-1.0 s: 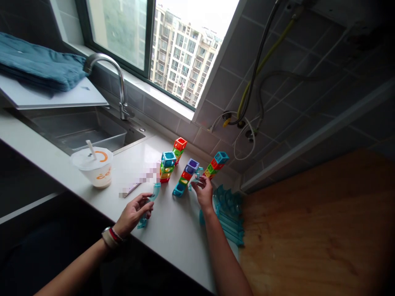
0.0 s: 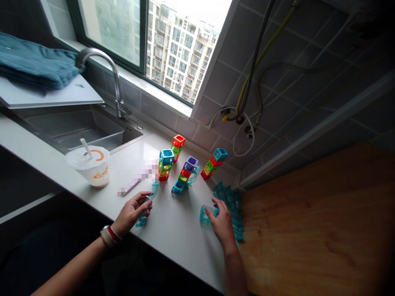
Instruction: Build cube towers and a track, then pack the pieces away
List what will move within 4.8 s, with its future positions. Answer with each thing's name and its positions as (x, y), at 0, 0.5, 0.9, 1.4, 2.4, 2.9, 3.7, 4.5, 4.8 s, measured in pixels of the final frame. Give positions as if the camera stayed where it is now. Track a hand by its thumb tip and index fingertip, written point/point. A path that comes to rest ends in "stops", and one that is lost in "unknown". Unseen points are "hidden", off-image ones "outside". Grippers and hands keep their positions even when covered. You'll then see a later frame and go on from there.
curved teal track piece: (148, 203) (150, 200) (163, 195) (172, 191) (176, 193) (176, 177) stops
left hand: (152, 201)/(152, 195) (151, 201)/(153, 192) (168, 200)/(167, 190) (174, 195)/(175, 187) (177, 198)/(180, 188) (179, 181)/(174, 170) (180, 185)/(176, 172) (173, 182)/(172, 180) (173, 183)/(171, 180)
right hand: (208, 208)/(210, 198) (192, 220)/(193, 205) (175, 228)/(171, 222) (176, 227)/(173, 222) (176, 205)/(178, 191) (177, 206)/(178, 192) (179, 206)/(178, 194) (188, 199)/(187, 193) (197, 186)/(201, 176)

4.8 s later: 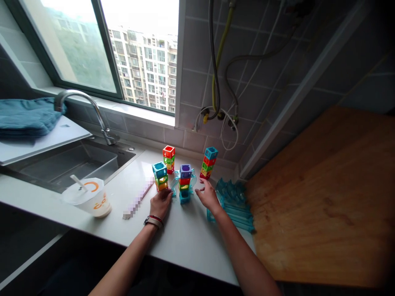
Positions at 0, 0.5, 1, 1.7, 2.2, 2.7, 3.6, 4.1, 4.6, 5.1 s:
square teal tile with round hole: (211, 215) (211, 215) (211, 215) (205, 220) (199, 222) (199, 220) stops
short straight teal track: hidden hidden hidden hidden (244, 211) (244, 211) (244, 211) (238, 212) (245, 219) (246, 217)
long straight teal track: hidden hidden hidden hidden (239, 217) (239, 217) (231, 215) stops
long straight teal track: hidden hidden hidden hidden (239, 222) (239, 222) (230, 220) (227, 218) stops
left hand: (173, 193)/(172, 191) (176, 195)/(175, 187) (171, 194)/(170, 191) (174, 201)/(175, 198) (196, 237)/(199, 214) (194, 225)/(199, 209) (197, 229)/(198, 210) (195, 212)/(196, 207) (226, 211)/(224, 209) (227, 209)/(226, 207)
right hand: (197, 190)/(199, 179) (192, 191)/(191, 181) (214, 195)/(211, 187) (206, 234)/(202, 223) (205, 232)/(202, 230) (219, 224)/(216, 213) (233, 211)/(227, 206) (232, 208)/(229, 203) (234, 211)/(228, 207) (235, 209)/(229, 207)

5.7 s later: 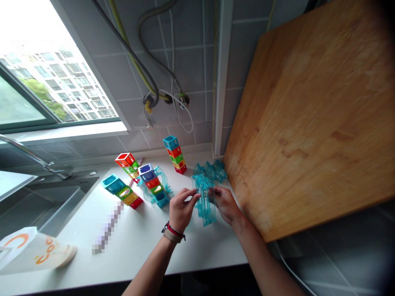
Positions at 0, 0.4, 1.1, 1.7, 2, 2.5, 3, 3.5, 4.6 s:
short straight teal track: (208, 201) (207, 196) (206, 195) (203, 198) (201, 197) (208, 197) (212, 198) (197, 206) (192, 196)
long straight teal track: hidden hidden hidden hidden hidden hidden (220, 195) (209, 207) (216, 216)
long straight teal track: (205, 201) (205, 197) (204, 197) (200, 199) (199, 199) (204, 202) (175, 221) (147, 241) (148, 244)
long straight teal track: (202, 203) (203, 199) (202, 199) (197, 201) (195, 201) (201, 204) (169, 223) (139, 247) (138, 251)
left hand: (200, 195)/(200, 193) (204, 194)/(201, 187) (197, 192)/(195, 191) (205, 198)/(192, 181) (204, 198)/(191, 181) (205, 205)/(203, 185) (180, 210)/(176, 202) (147, 230)/(148, 224) (145, 235)/(149, 227)
right hand: (208, 191)/(204, 193) (210, 189)/(209, 190) (210, 188)/(209, 188) (212, 192)/(202, 185) (202, 198)/(199, 186) (206, 191)/(207, 187) (213, 185)/(215, 189) (195, 194)/(200, 194) (199, 206)/(206, 200)

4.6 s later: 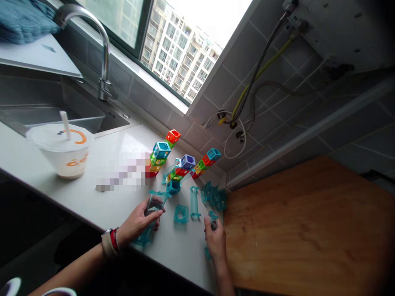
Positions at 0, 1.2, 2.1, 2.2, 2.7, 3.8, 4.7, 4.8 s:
long straight teal track: (210, 236) (210, 250) stops
long straight teal track: (152, 217) (162, 247) (147, 216) (149, 214) (148, 222) (150, 226) stops
long straight teal track: (148, 218) (150, 235) (131, 191) (134, 187) (135, 190) (137, 191) (101, 202) (103, 203)
teal, green, yellow and red cube tower: (157, 159) (157, 159) (157, 159) (157, 159) (157, 159) (157, 159) (148, 170) (148, 170)
curved teal track piece: hidden hidden hidden hidden hidden (208, 191) (205, 198) (205, 198)
left hand: (163, 210)/(161, 204) (170, 229)/(168, 226) (146, 190)/(144, 176) (145, 187)/(143, 172) (145, 192)/(145, 186) (151, 184)/(152, 179) (129, 192)/(136, 185) (131, 194)/(138, 188)
right hand: (206, 218)/(208, 216) (170, 259)/(171, 237) (150, 227)/(154, 210) (150, 229)/(150, 216) (152, 253)/(145, 241) (205, 195)/(203, 190) (203, 203)/(201, 197) (203, 204)/(202, 197)

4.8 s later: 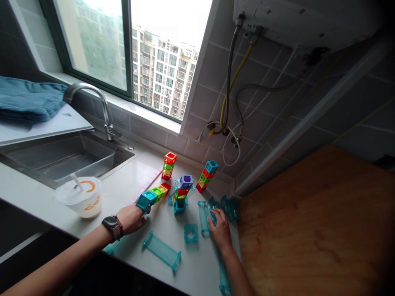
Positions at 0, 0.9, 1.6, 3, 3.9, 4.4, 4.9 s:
long straight teal track: (122, 234) hidden (128, 208) (149, 196) stops
curved teal track piece: (213, 211) (214, 212) (214, 214) (220, 209) (216, 185) (218, 181) (214, 181)
right hand: (212, 218)/(210, 211) (211, 219)/(210, 211) (211, 221)/(210, 211) (220, 217)/(220, 209) (215, 176)/(216, 176) (219, 180)/(220, 178) (200, 228)/(201, 220)

